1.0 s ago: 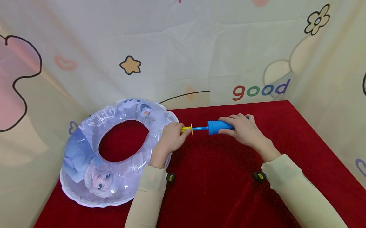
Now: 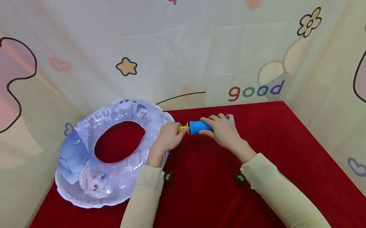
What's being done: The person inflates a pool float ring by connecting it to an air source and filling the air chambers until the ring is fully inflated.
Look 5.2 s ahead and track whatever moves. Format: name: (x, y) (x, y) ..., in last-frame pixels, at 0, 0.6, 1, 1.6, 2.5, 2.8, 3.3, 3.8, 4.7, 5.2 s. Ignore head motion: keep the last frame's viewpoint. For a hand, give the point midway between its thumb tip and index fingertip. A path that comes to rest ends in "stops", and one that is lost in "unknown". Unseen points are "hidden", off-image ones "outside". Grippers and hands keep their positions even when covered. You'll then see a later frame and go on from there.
blue hand pump with yellow nozzle: (196, 128) (219, 127) (231, 125) (196, 129) (228, 127) (203, 128) (207, 130) (229, 127) (204, 129) (230, 125)
right hand: (203, 125) (223, 124) (233, 123) (201, 126) (231, 125) (208, 126) (212, 127) (233, 126) (209, 127) (235, 122)

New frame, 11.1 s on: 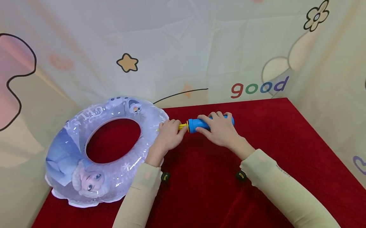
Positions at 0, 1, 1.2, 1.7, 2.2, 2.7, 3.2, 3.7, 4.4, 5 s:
blue hand pump with yellow nozzle: (194, 125) (221, 123) (207, 123) (200, 125) (227, 122) (221, 121) (197, 126) (218, 124) (209, 124) (204, 125)
right hand: (199, 123) (226, 120) (211, 121) (205, 123) (232, 120) (225, 119) (202, 123) (222, 122) (214, 121) (209, 123)

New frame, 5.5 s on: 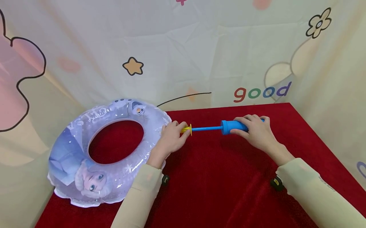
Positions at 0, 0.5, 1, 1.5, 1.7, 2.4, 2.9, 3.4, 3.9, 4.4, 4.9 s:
blue hand pump with yellow nozzle: (228, 127) (198, 128) (219, 129) (231, 126) (214, 127) (219, 127) (231, 127) (197, 131) (223, 128) (228, 125) (197, 129)
right hand: (231, 125) (204, 125) (224, 126) (234, 124) (219, 124) (224, 124) (235, 125) (203, 129) (228, 125) (232, 122) (203, 126)

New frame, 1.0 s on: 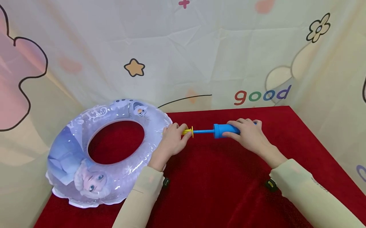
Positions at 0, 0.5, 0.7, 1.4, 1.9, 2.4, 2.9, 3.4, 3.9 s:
blue hand pump with yellow nozzle: (220, 130) (231, 127) (215, 128) (219, 128) (232, 129) (198, 132) (224, 130) (229, 127) (198, 130)
right hand: (225, 128) (234, 125) (220, 125) (224, 126) (235, 127) (203, 130) (228, 127) (233, 124) (204, 127)

